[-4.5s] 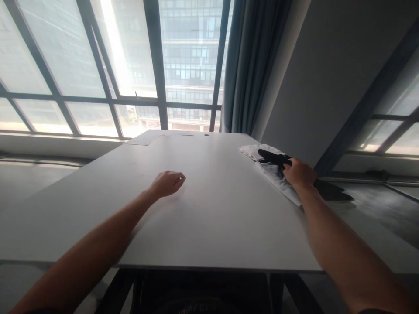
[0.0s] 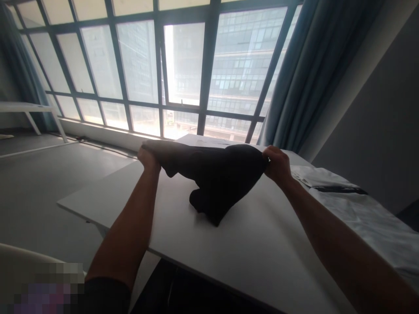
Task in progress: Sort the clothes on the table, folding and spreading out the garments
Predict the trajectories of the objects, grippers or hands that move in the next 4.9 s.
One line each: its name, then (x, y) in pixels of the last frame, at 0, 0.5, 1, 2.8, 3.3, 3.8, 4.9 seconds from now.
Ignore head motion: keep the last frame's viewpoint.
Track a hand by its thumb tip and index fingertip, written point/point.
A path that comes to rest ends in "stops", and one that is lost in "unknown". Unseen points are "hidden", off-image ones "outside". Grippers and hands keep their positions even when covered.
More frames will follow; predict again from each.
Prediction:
black garment with pink print: (216, 176) (232, 193) (243, 191) (195, 95) (190, 131) (185, 158) (195, 170)
large white garment: (367, 218) (367, 218) (367, 218) (367, 218) (367, 218) (367, 218) (251, 192)
right hand: (262, 161)/(261, 164) (259, 184)/(251, 177) (267, 185)/(260, 181) (276, 199)/(268, 192) (278, 202)/(272, 196) (336, 205)/(335, 202) (299, 171)/(289, 174)

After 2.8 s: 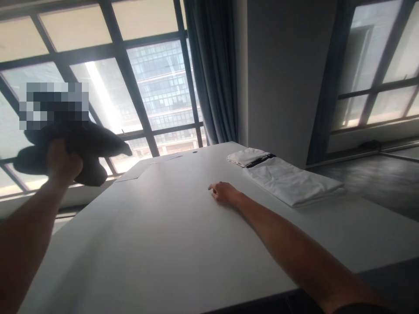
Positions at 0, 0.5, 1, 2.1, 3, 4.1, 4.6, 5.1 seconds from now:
black garment with pink print: (71, 144) (88, 177) (101, 204) (81, 225) stops
large white garment: (291, 181) (291, 181) (291, 181) (207, 194) (191, 193) (202, 204) (193, 193) (179, 205)
right hand: (214, 195)/(209, 191) (216, 196)/(212, 193) (254, 178)/(254, 175) (212, 167)/(211, 171) (212, 203)/(199, 195) (218, 170)/(218, 178) (237, 162)/(235, 171) (224, 172)/(225, 179)

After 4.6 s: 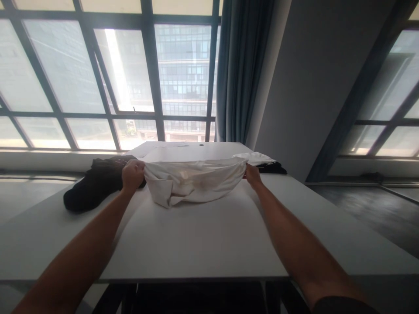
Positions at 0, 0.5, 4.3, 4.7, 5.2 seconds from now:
large white garment: (193, 181) (179, 189) (101, 180) stops
left hand: (144, 164)/(145, 165) (130, 159)/(130, 162) (144, 170)/(135, 163) (147, 181)/(144, 178) (147, 188)/(147, 186)
right hand: (245, 160)/(241, 168) (230, 167)/(230, 173) (237, 176)/(237, 172) (242, 170)/(245, 167) (243, 170)/(246, 167)

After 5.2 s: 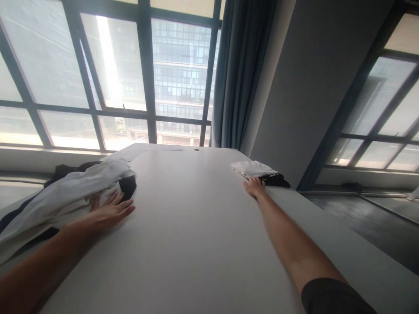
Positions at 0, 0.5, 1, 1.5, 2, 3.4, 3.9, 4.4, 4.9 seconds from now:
white T-shirt: (253, 168) (201, 173) (168, 201) (157, 182) (177, 202) (167, 225) (131, 216) (98, 208) (67, 200)
left hand: (130, 205)/(131, 200) (137, 198)/(137, 189) (173, 218)/(175, 200) (126, 187)/(125, 186) (151, 208)/(148, 201) (190, 215)/(186, 203) unknown
right hand: (244, 181)/(247, 177) (217, 151)/(215, 144) (184, 207)/(181, 193) (217, 168)/(216, 170) (211, 190)/(210, 181) (212, 190)/(213, 191) (242, 184)/(242, 187) (245, 187)/(245, 188) (250, 183)/(249, 183)

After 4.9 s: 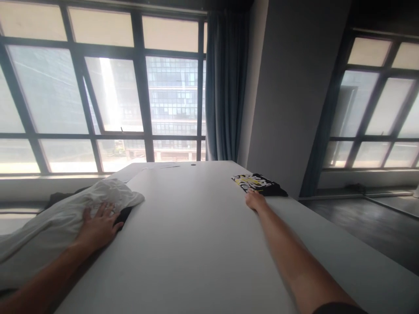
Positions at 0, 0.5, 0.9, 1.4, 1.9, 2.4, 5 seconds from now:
black T-shirt with yellow and white print: (257, 184) (209, 213) (192, 221) (185, 225) (171, 210) (185, 230) (91, 211)
black T-shirt with white print: hidden (223, 246) (203, 276) (203, 276) (203, 276) (203, 276) (212, 229)
left hand: (121, 222)/(122, 216) (175, 236)/(171, 215) (179, 237)/(179, 225) (187, 230)/(184, 229) (121, 201)/(126, 206) (173, 245)/(173, 233) (137, 202)/(125, 191)
right hand: (247, 196)/(247, 195) (210, 216)/(206, 208) (222, 235)/(216, 219) (211, 225)/(206, 221) (232, 204)/(232, 205) (234, 196)/(235, 195) (231, 219)/(230, 214)

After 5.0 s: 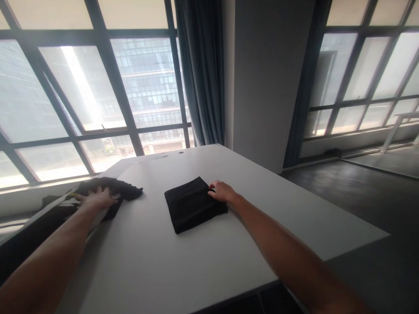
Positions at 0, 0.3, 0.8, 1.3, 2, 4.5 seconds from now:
black T-shirt with yellow and white print: (82, 205) (54, 229) stops
black T-shirt with white print: (194, 204) (194, 204) (186, 211) (183, 208) (174, 207) (65, 223)
left hand: (124, 192)/(112, 185) (165, 203)/(162, 195) (165, 204)/(168, 205) (180, 226)/(180, 205) unknown
right hand: (208, 193)/(208, 190) (203, 192)/(203, 189) (190, 196)/(201, 200) (184, 212)/(176, 195) (223, 167)/(218, 164) (209, 199)/(208, 198)

